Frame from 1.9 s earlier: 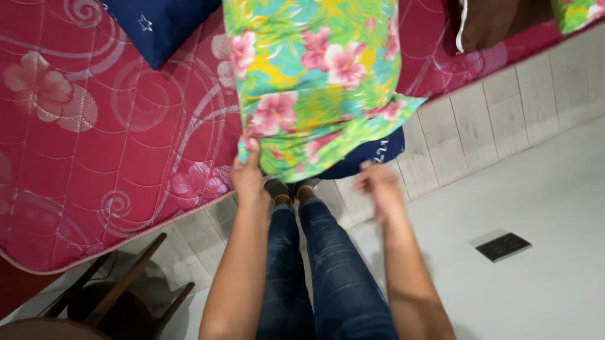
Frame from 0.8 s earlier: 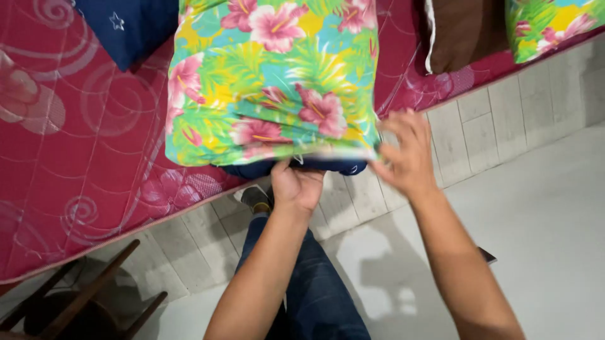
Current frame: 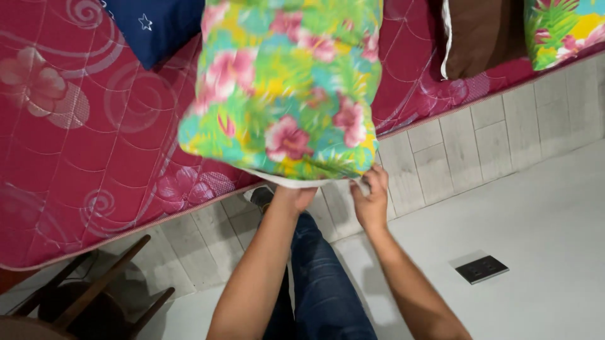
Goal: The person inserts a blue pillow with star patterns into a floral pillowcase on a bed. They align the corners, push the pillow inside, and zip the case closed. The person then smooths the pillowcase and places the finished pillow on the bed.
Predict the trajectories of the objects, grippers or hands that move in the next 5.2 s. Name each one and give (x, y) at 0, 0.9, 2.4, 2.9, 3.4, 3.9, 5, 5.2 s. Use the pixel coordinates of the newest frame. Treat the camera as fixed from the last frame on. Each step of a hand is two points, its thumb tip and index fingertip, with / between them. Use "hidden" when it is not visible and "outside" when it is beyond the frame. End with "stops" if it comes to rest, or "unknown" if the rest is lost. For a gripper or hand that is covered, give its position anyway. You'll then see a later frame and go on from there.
green floral pillowcase: (288, 76) (332, 92) (370, 51) (352, 54) (315, 61) (305, 59) (283, 65) (291, 64)
navy star-patterned pillow: hidden hidden (312, 134) (295, 134) (251, 140) (263, 148) (249, 141) (241, 147)
left hand: (303, 155)/(313, 147) (296, 193)/(308, 186) (270, 159)/(262, 155) (264, 164)/(258, 163) (229, 171)/(220, 172) (186, 162)/(179, 155) (200, 163)/(192, 153) (226, 177)/(204, 167)
right hand: (350, 187)/(355, 180) (339, 157)/(324, 154) (310, 181)/(307, 169) (308, 165)/(285, 129) (253, 181)/(233, 151) (222, 163)/(198, 156) (229, 175)/(210, 159) (260, 200)/(237, 188)

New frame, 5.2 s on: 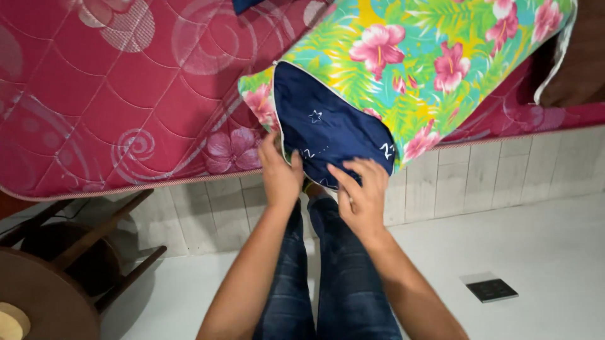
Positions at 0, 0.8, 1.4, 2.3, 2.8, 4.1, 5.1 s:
green floral pillowcase: (421, 61) (443, 83) (440, 91) (439, 82) (448, 88) (408, 106) (383, 117)
navy star-patterned pillow: (329, 127) (354, 121) (359, 128) (336, 128) (345, 144) (367, 231) (336, 241)
left hand: (293, 152)/(275, 136) (366, 165)/(365, 183) (391, 169)/(381, 174) (386, 162)/(385, 139) (368, 212)/(368, 190) (423, 197)/(419, 174) (303, 108)/(293, 97)
right hand: (339, 186)/(326, 168) (378, 170)/(366, 157) (436, 182)/(443, 175) (388, 170)/(390, 164) (377, 164)/(385, 134) (412, 182)/(426, 170) (407, 128)/(443, 98)

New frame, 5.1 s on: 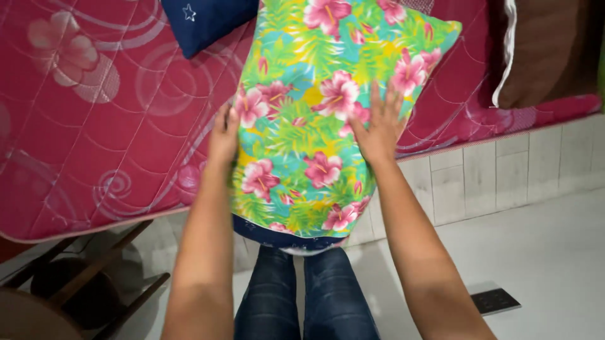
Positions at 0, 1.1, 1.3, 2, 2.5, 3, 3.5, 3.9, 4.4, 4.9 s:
green floral pillowcase: (321, 113) (233, 89) (241, 94) (226, 114) (231, 104) (230, 108) (223, 95) (229, 101) (230, 104) (238, 112)
navy star-patterned pillow: (284, 241) (366, 96) (374, 91) (334, 84) (338, 98) (348, 98) (356, 102) (355, 114) stops
left hand: (239, 115)/(233, 104) (306, 180)/(307, 170) (367, 165)/(382, 143) (323, 125)/(330, 105) (312, 169)/(311, 167) (334, 126)/(348, 116) (348, 178)/(361, 167) (342, 201)/(349, 190) (343, 204)/(343, 199) (353, 195)/(354, 190)
right hand: (347, 121)/(378, 86) (398, 136)/(406, 124) (375, 171)/(382, 166) (332, 163)/(338, 167) (325, 155)/(328, 150) (369, 196)/(373, 192) (346, 184)/(340, 182) (346, 181)/(341, 179) (332, 195)/(321, 189) (331, 198)/(326, 192)

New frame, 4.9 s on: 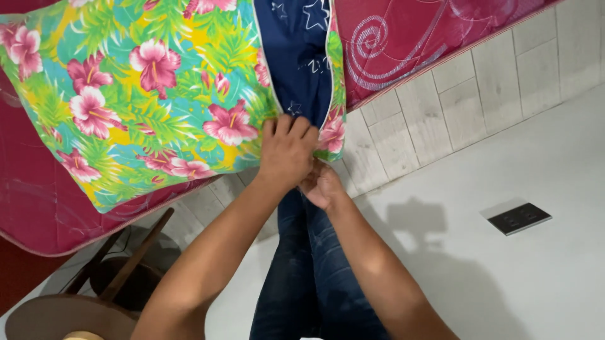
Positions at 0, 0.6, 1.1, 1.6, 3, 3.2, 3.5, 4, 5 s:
green floral pillowcase: (170, 93) (174, 96) (180, 95) (177, 97) (177, 87) (175, 86) (177, 89) (180, 91) (208, 111)
navy star-patterned pillow: (298, 61) (300, 52) (307, 50) (300, 53) (296, 15) (290, 1) outside hidden hidden
left hand: (312, 147)/(311, 141) (314, 132)/(311, 124) (312, 137)/(311, 134) (311, 152)/(307, 148) (298, 87)/(294, 80) (296, 51)/(291, 42) (296, 35)/(292, 29) outside (301, 106)/(293, 74)
right hand: (308, 156)/(302, 152) (318, 162)/(317, 162) (312, 147)/(332, 117) (309, 153)/(315, 152) (295, 131)/(306, 135) (296, 141)/(307, 148) (301, 143)/(313, 149) (304, 155)/(315, 161) (325, 109)/(318, 83)

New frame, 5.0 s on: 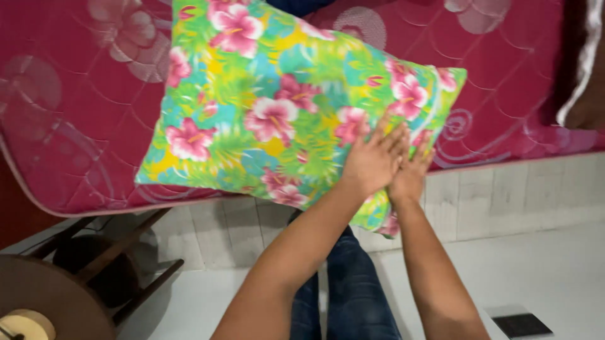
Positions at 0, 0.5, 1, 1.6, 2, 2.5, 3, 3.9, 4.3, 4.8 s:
green floral pillowcase: (293, 118) (306, 125) (251, 96) (266, 161) (268, 151) (287, 148) (296, 147) (288, 142) (285, 135) (261, 135)
left hand: (392, 149)/(396, 121) (228, 65)/(194, 47) (14, 165)/(51, 116) (299, 191)/(279, 171) (244, 152)/(237, 147) (165, 160)/(158, 153) (369, 125)/(364, 88) (220, 97)/(212, 83) (360, 110)/(359, 81) (224, 126)/(201, 105)
right hand: (393, 156)/(397, 133) (397, 151)/(436, 132) (438, 139)/(450, 97) (337, 171)/(391, 141) (338, 164)/(393, 135) (430, 135)/(450, 119) (358, 165)/(386, 135) (387, 95)/(420, 66) (386, 90)/(424, 64) (280, 176)/(285, 145)

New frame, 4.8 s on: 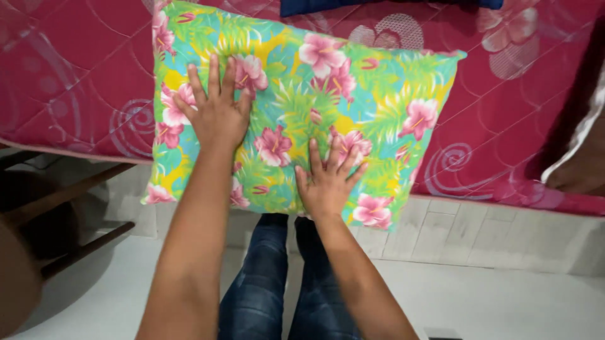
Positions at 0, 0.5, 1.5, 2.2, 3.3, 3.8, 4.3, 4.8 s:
green floral pillowcase: (293, 118) (294, 111) (292, 118) (285, 119) (301, 137) (303, 130) (307, 107) (314, 122)
left hand: (254, 94)/(235, 62) (262, 153)/(243, 125) (301, 113)/(283, 73) (392, 85)/(390, 55) (352, 173)/(360, 145) (347, 151)/(353, 124) (364, 87)/(366, 53) (207, 139)/(185, 113)
right hand: (299, 166)/(318, 137) (300, 144)/(318, 112) (348, 159)/(376, 137) (357, 154)/(380, 133) (338, 212)/(363, 185) (364, 162)/(385, 138) (385, 131)/(423, 103) (382, 161)/(417, 140)

